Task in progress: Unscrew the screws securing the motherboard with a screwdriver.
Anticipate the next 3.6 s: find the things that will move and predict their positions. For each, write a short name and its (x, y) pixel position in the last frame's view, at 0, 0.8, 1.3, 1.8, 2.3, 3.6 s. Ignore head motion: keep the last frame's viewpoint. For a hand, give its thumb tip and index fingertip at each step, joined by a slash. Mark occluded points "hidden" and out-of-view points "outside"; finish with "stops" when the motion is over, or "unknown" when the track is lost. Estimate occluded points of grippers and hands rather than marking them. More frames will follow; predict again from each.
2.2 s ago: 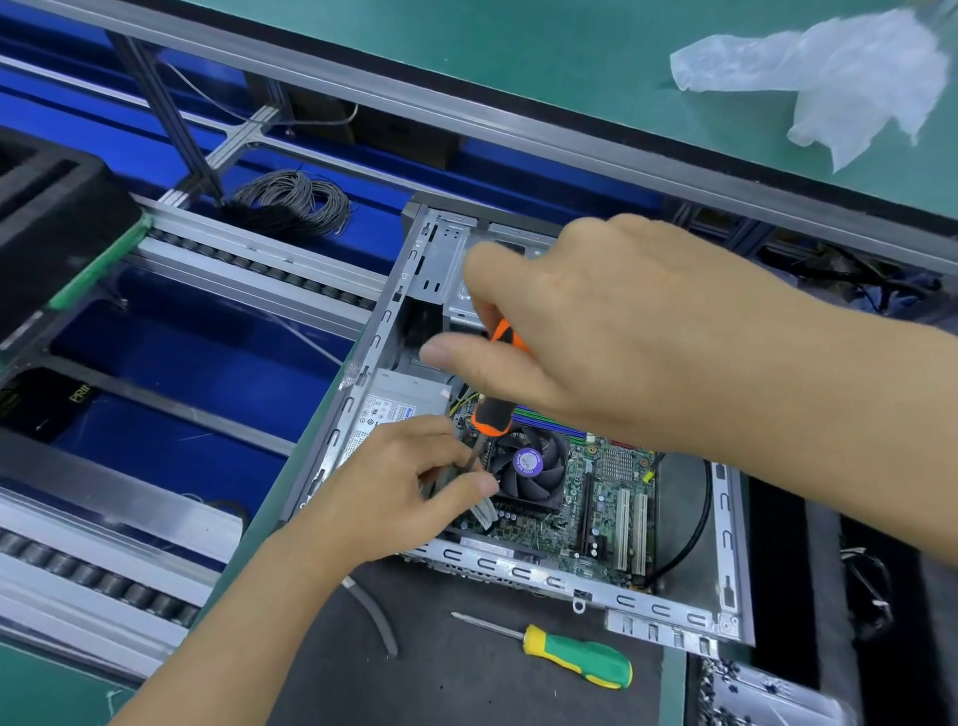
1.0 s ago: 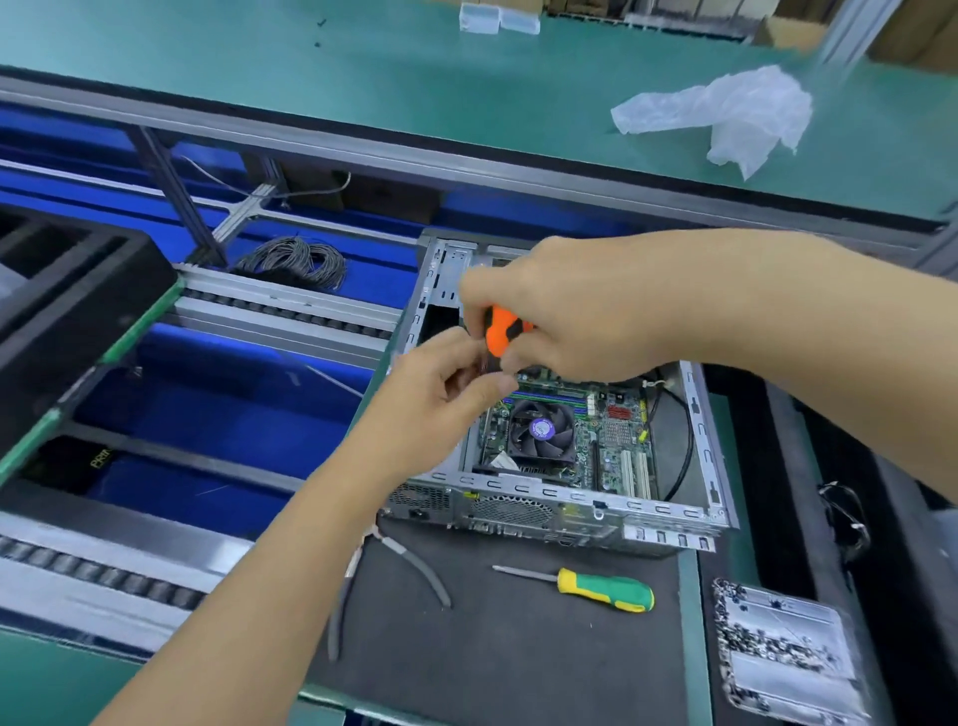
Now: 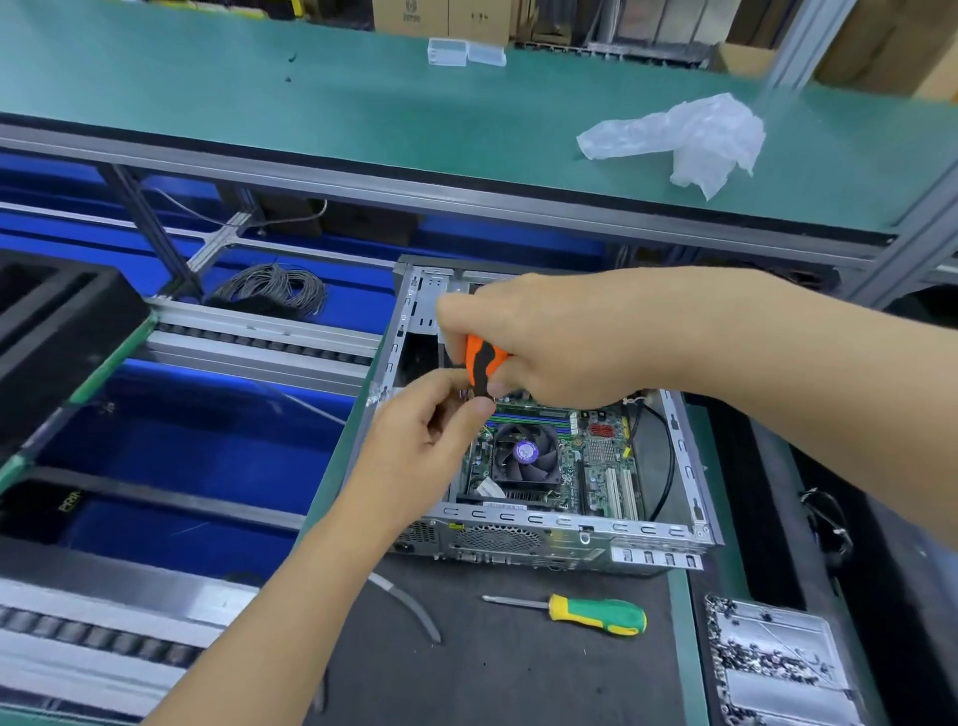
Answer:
left hand: (487, 397)/(493, 400) (511, 407)/(476, 395) (505, 405)/(476, 388) (503, 399)/(478, 395) (500, 398)/(481, 411) (521, 410)/(466, 398)
right hand: (457, 373)/(460, 348) (448, 366)/(486, 324) (446, 364)/(473, 321) (455, 365)/(479, 336) (452, 357)/(468, 336) (460, 362)/(473, 326)

